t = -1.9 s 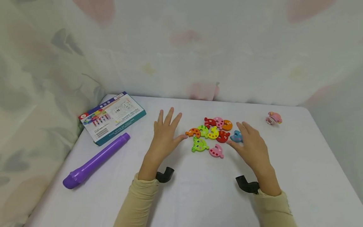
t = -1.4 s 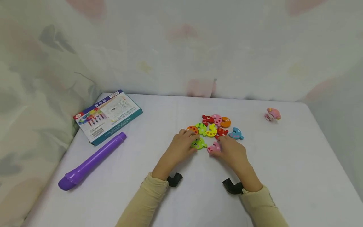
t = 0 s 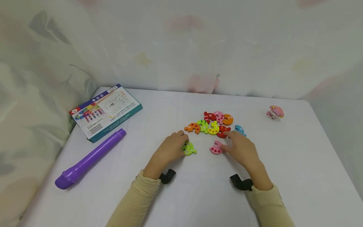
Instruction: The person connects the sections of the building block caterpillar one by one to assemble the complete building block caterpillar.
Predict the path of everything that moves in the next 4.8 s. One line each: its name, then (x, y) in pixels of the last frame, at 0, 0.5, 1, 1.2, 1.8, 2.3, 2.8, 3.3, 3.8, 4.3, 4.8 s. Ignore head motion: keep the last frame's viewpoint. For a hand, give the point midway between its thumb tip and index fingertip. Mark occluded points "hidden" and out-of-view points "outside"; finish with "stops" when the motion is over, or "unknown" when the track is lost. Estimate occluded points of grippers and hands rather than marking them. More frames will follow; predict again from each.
red number 2 block: (223, 132) (223, 131) (204, 150) (201, 155) (198, 160) (196, 161) (194, 161) (192, 163) stops
right hand: (218, 142) (220, 132) (200, 151) (197, 157) (193, 162) (190, 162) (189, 163) (188, 165) (190, 132) (185, 129) (189, 136)

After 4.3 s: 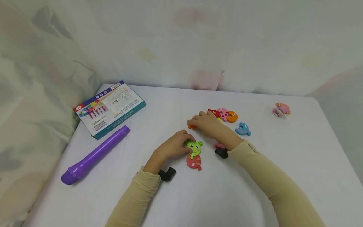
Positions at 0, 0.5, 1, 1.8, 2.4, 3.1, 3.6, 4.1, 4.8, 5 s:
orange dotted number 3 block: (193, 126) (200, 132) (202, 131) (202, 170) stops
pink dotted number 4 block: (219, 146) (219, 146) (219, 146) (219, 146) (219, 146) (219, 146) (220, 145) (208, 158) stops
right hand: (189, 127) (193, 134) (198, 133) (199, 174) (199, 175) (215, 151) (215, 148) (203, 161) stops

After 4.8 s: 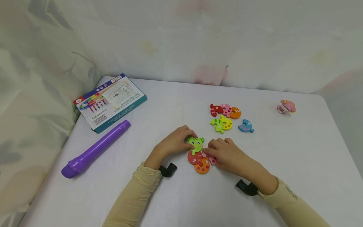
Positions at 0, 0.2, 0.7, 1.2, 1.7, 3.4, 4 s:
green striped number 5 block: (217, 125) (217, 125) (217, 125) (217, 125) (215, 126) (218, 150) (218, 150)
right hand: (205, 160) (204, 161) (204, 161) (209, 139) (212, 128) (218, 140) (238, 115)

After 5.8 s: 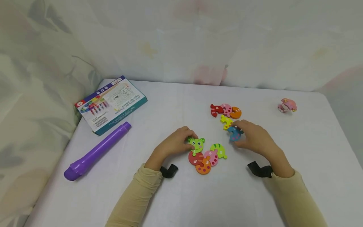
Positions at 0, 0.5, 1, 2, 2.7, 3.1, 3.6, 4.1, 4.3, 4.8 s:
blue number 6 block: (235, 133) (229, 157) stops
yellow dotted number 7 block: (227, 122) (227, 122) (227, 122) (227, 124) (243, 159) (239, 163) (236, 165) stops
right hand: (230, 136) (224, 160) (222, 160) (222, 126) (237, 161) (233, 166) (231, 168) (233, 151) (228, 127) (212, 112)

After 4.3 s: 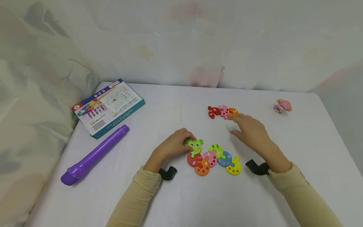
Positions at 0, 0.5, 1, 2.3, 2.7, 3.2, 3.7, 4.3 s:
red striped number 8 block: (214, 112) (212, 113) (214, 114) (242, 156) stops
pink dotted number 9 block: (224, 111) (224, 111) (224, 111) (224, 111) (224, 111) (224, 111) (223, 109) (245, 143)
right hand: (226, 128) (209, 113) (211, 116) (237, 158) (236, 158) (228, 119) (219, 109) (237, 145)

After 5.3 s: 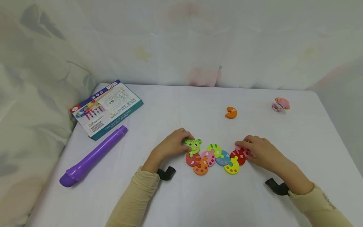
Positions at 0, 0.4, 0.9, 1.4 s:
orange number 10 tail block: (231, 113) (231, 113) (229, 111) (244, 127)
right hand: (238, 153) (234, 125) (225, 114) (238, 130)

